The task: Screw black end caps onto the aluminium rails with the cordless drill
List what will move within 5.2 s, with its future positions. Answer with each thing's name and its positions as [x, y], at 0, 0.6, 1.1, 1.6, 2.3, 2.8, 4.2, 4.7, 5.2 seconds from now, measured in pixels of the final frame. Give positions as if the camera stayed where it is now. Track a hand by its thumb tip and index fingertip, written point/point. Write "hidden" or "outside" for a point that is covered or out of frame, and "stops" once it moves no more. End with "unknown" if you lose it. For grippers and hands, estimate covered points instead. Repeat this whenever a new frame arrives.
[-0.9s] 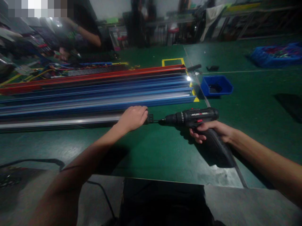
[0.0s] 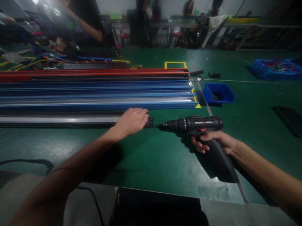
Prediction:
left hand: [148, 116]/[147, 113] [147, 116]/[147, 113] [148, 116]/[147, 113] [147, 114]/[147, 106] [147, 115]/[147, 114] [147, 116]/[147, 116] stops

